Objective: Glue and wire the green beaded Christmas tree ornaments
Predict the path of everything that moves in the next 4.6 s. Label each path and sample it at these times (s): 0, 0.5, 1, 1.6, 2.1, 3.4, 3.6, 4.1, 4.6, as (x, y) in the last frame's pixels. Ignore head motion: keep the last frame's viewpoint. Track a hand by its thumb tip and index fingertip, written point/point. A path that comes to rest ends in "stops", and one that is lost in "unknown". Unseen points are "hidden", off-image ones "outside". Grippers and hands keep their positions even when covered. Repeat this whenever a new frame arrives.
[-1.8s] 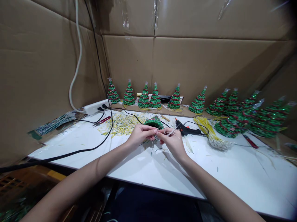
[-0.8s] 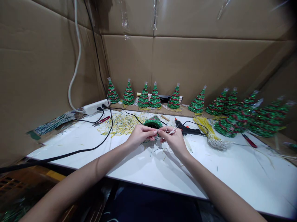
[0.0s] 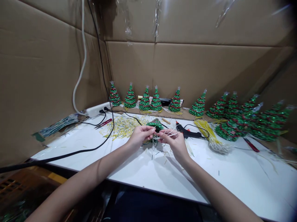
left hand: (158, 130)/(157, 131) (158, 129)/(158, 132) (161, 132)/(161, 135) (161, 134)/(160, 134) (157, 128)/(155, 128) (159, 131)/(159, 131) (159, 131)/(160, 131) (158, 130)/(158, 130) (162, 134)/(160, 136)
right hand: (160, 132)/(159, 133) (156, 134)/(154, 141) (156, 136)/(158, 147) (155, 137)/(157, 146) (158, 135)/(156, 134) (155, 140)/(154, 140) (156, 140)/(155, 141) (154, 139)/(156, 139) (156, 137)/(157, 142)

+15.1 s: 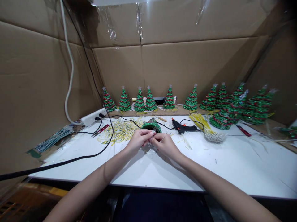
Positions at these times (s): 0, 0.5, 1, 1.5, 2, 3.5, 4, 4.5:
left hand: (155, 132)/(157, 136) (153, 130)/(155, 134) (153, 130)/(155, 132) (152, 128)/(152, 129) (150, 128)/(151, 128) (150, 128)/(151, 129) (152, 129)/(154, 134) (154, 130)/(156, 134)
right hand: (151, 139)/(149, 146) (149, 138)/(150, 144) (151, 137)/(154, 145) (150, 139)/(152, 137) (158, 140)/(152, 135) (157, 150)/(154, 149) (152, 138)/(155, 144) (152, 138)/(153, 145)

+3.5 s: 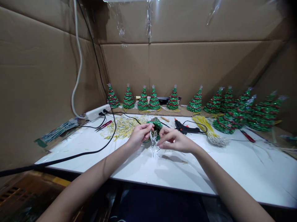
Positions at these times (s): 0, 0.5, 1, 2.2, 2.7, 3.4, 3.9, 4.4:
left hand: (154, 126)/(155, 127) (157, 127)/(157, 132) (158, 128)/(159, 133) (158, 129)/(159, 130) (160, 131)/(159, 135) (161, 132)/(159, 137) (162, 132)/(160, 137) (161, 130)/(160, 134)
right hand: (160, 148)/(157, 147) (155, 136)/(158, 142) (155, 136)/(156, 144) (162, 144)/(162, 146) (160, 134)/(161, 137) (162, 132)/(164, 135) (163, 132)/(163, 135) (170, 138)/(164, 138)

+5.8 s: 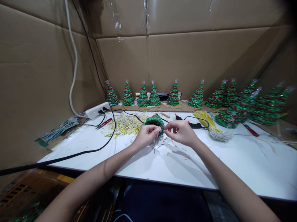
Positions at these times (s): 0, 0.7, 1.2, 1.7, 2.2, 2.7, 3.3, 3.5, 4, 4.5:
bunch of thin white wires: (158, 134) (158, 133) (160, 133) (162, 134) (164, 141) (164, 140) (163, 138) stops
left hand: (162, 129)/(159, 136) (162, 130)/(160, 137) (163, 131)/(160, 138) (161, 135)/(164, 135) (164, 140)/(163, 141) (162, 139)/(163, 140) stops
right hand: (165, 131)/(166, 132) (165, 131)/(162, 129) (168, 131)/(166, 133) (166, 133)/(166, 138) (168, 141)/(167, 143) (167, 140)/(166, 143) (167, 138)/(167, 142) (164, 137)/(167, 142) (170, 138)/(165, 135) (165, 137)/(166, 140)

